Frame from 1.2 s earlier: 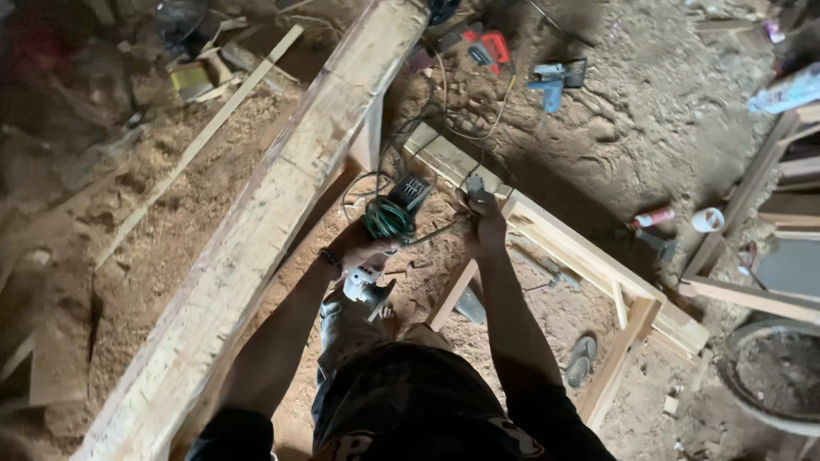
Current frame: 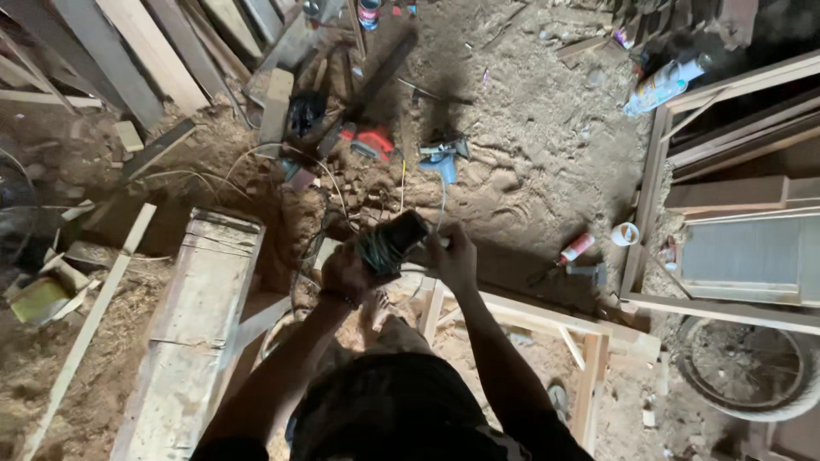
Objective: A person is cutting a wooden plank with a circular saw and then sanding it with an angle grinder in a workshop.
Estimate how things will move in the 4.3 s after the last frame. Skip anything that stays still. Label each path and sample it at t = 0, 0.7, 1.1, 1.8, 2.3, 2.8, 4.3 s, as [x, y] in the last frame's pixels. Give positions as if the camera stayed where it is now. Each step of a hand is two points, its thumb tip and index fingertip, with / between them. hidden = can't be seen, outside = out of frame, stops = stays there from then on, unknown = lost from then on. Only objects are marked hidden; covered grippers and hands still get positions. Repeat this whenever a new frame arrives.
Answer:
angle grinder wrapped in green cord: [386, 247] [416, 190] [356, 112] [288, 64] [364, 85] [401, 66] [403, 85]
left hand: [390, 273]/[366, 242] [410, 219]/[397, 191] [357, 143]/[341, 130] [310, 121]/[283, 95] [387, 132]/[357, 131] [431, 103]/[407, 112] [425, 132]/[408, 125]
right hand: [433, 235]/[442, 242] [464, 204]/[464, 203] [401, 135]/[403, 136] [333, 78]/[339, 73] [391, 90]/[395, 78] [419, 71]/[419, 57] [405, 77]/[407, 92]

